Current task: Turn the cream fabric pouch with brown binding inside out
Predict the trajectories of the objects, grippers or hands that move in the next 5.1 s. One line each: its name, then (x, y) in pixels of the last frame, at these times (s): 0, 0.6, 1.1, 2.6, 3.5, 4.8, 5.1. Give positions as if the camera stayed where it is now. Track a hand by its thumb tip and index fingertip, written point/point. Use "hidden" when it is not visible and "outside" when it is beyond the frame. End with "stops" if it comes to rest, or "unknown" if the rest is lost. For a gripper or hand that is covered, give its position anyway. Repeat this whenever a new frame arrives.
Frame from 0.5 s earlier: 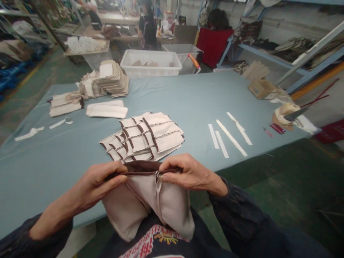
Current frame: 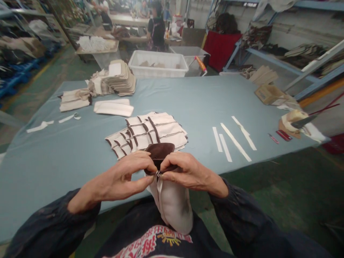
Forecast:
cream fabric pouch with brown binding: (169, 192) (167, 185) (158, 181) (158, 187) stops
left hand: (151, 175)/(155, 178) (155, 168)/(155, 174) (148, 163)/(149, 171) (154, 165)/(145, 178) (151, 173)/(147, 182) (157, 166)/(147, 177) (155, 168)/(145, 178)
right hand: (159, 177)/(162, 174) (159, 169)/(162, 166) (158, 161)/(157, 162) (157, 170)/(160, 170) (154, 171)/(156, 172) (160, 165)/(161, 170) (160, 167)/(159, 171)

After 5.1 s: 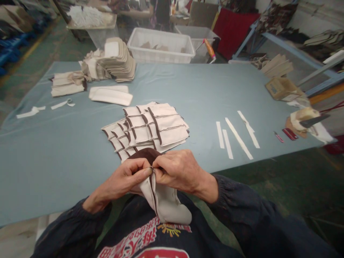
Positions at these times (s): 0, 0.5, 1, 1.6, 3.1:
right hand: (159, 167)/(158, 171) (159, 174)/(156, 179) (156, 172)/(154, 171) (159, 164)/(163, 170) (157, 170)/(154, 171)

